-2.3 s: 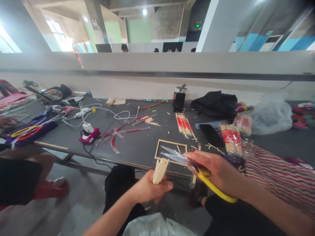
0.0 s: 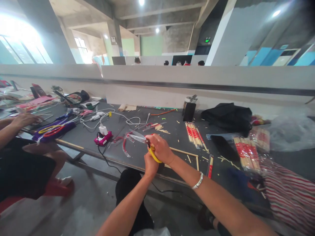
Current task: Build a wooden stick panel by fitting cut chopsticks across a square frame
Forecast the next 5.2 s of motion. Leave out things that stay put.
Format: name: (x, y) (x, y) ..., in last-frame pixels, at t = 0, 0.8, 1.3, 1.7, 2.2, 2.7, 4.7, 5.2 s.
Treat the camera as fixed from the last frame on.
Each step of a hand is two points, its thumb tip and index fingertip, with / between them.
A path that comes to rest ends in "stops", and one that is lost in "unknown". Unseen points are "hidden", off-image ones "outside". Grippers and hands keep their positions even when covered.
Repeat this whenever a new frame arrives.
red and yellow handled scissors: (148, 143) (153, 141) (149, 140) (173, 142) (188, 174) (187, 175) outside outside
bundle of cut chopsticks: (150, 148) hidden hidden (147, 146) (159, 155) (162, 161) hidden outside
left hand: (160, 153)/(159, 154) (162, 157)/(159, 158) (159, 151)/(156, 152) (155, 144)/(156, 147) (160, 155)/(163, 154) (160, 163)/(165, 161) unknown
right hand: (151, 146)/(143, 140) (152, 144)/(148, 137) (147, 143)/(145, 136) (166, 143)/(167, 135) (182, 171)/(180, 163) (188, 177)/(180, 162) (260, 234)/(239, 230) outside/(244, 234)

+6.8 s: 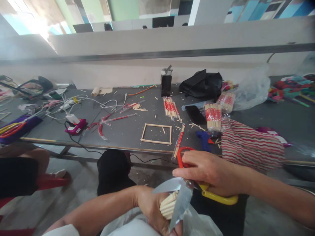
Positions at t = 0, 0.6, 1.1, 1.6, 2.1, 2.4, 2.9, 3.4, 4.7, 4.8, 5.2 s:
red and yellow handled scissors: (196, 186) (197, 185) (198, 187) (198, 187) (198, 187) (199, 171) (180, 159) (169, 155) (173, 146) (172, 148) (175, 154)
bundle of cut chopsticks: (169, 206) (172, 211) (171, 208) (171, 208) (171, 209) (168, 196) (119, 135) (118, 132) (148, 147) (148, 148) (149, 156)
left hand: outside outside outside outside outside outside/(173, 231) (130, 131)/(132, 133) (127, 128)/(129, 130) (151, 145)/(148, 154) (150, 148)/(149, 155) (152, 156)/(152, 161)
right hand: (196, 178)/(176, 176) (194, 180)/(179, 177) (195, 180)/(179, 177) (195, 182)/(181, 178) (193, 179)/(179, 174) (195, 165)/(180, 160) (175, 157)/(168, 151) (162, 153)/(157, 146) (177, 146)/(163, 139) (177, 148)/(163, 140) (179, 157)/(167, 150)

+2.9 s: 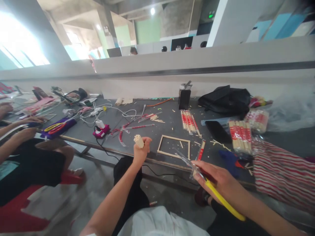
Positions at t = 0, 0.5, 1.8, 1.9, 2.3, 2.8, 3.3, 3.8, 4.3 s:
red and yellow handled scissors: (203, 178) (190, 172) (195, 162) (195, 164) (197, 172) (195, 174) (197, 172) (211, 187) (218, 202)
bundle of cut chopsticks: (139, 142) (138, 139) (167, 159) (166, 160) (167, 168) (163, 167) (161, 161) (174, 199) (182, 217)
left hand: (150, 140)/(151, 142) (147, 137)/(148, 139) (170, 157)/(167, 166) (169, 160)/(168, 167) (170, 169)/(169, 174) (171, 169)/(171, 173) (172, 163)/(170, 170) outside outside
right hand: (197, 174)/(189, 166) (182, 168)/(176, 159) (200, 162)/(185, 153) (200, 165)/(185, 154) (202, 175)/(188, 165) (201, 175)/(184, 160) (199, 173)/(186, 162) (207, 185)/(187, 169) (218, 199)/(193, 196)

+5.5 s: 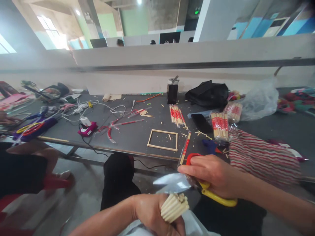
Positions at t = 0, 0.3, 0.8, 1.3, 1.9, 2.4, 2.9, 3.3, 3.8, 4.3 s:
red and yellow handled scissors: (198, 183) (209, 155) (208, 144) (205, 142) stops
bundle of cut chopsticks: (173, 208) (143, 146) (130, 132) (132, 132) (133, 132) (133, 137) (137, 133) (130, 119) (130, 124) hidden
left hand: outside (151, 151)/(147, 155) (138, 130)/(130, 130) (137, 131)/(132, 131) (138, 131)/(134, 132) (137, 136)/(135, 133) (138, 136)/(137, 134) (132, 122)/(133, 120) (138, 123)/(136, 125) unknown
right hand: (196, 176)/(181, 174) (198, 155)/(194, 147) (199, 140)/(198, 136) (197, 137)/(196, 134) stops

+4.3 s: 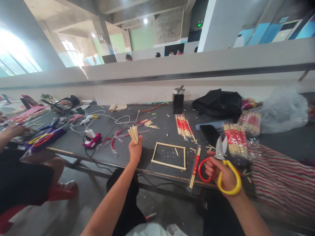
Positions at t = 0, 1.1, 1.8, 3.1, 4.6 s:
red and yellow handled scissors: (220, 163) (179, 160) (206, 153) (208, 155) (210, 160)
bundle of cut chopsticks: hidden (162, 175) (151, 159) (173, 151) (166, 148)
right hand: (208, 158)/(208, 151) (166, 161)/(167, 151) (203, 160)/(202, 149) (211, 160)/(210, 149) (178, 151)/(175, 150)

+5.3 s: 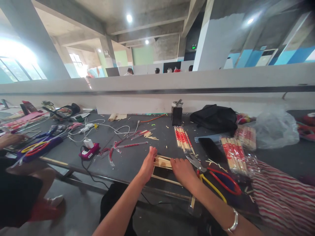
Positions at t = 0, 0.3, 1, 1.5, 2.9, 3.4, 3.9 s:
bundle of cut chopsticks: (166, 163) (176, 158) (181, 170) (177, 163) (202, 150) (203, 171) hidden
rectangular wooden stick frame: (168, 170) (168, 170) (168, 170) (168, 170) (167, 157) (169, 173) (168, 174)
left hand: (151, 147)/(157, 147) (146, 148)/(154, 147) (142, 152)/(149, 148) (145, 154)/(148, 150) (152, 153)/(150, 147) (152, 176)/(155, 177) (151, 172)/(147, 155)
right hand: (176, 165)/(173, 163) (186, 161)/(182, 161) (192, 176)/(187, 176) (187, 169)/(184, 168) (188, 153)/(188, 152) (189, 174)/(189, 173) unknown

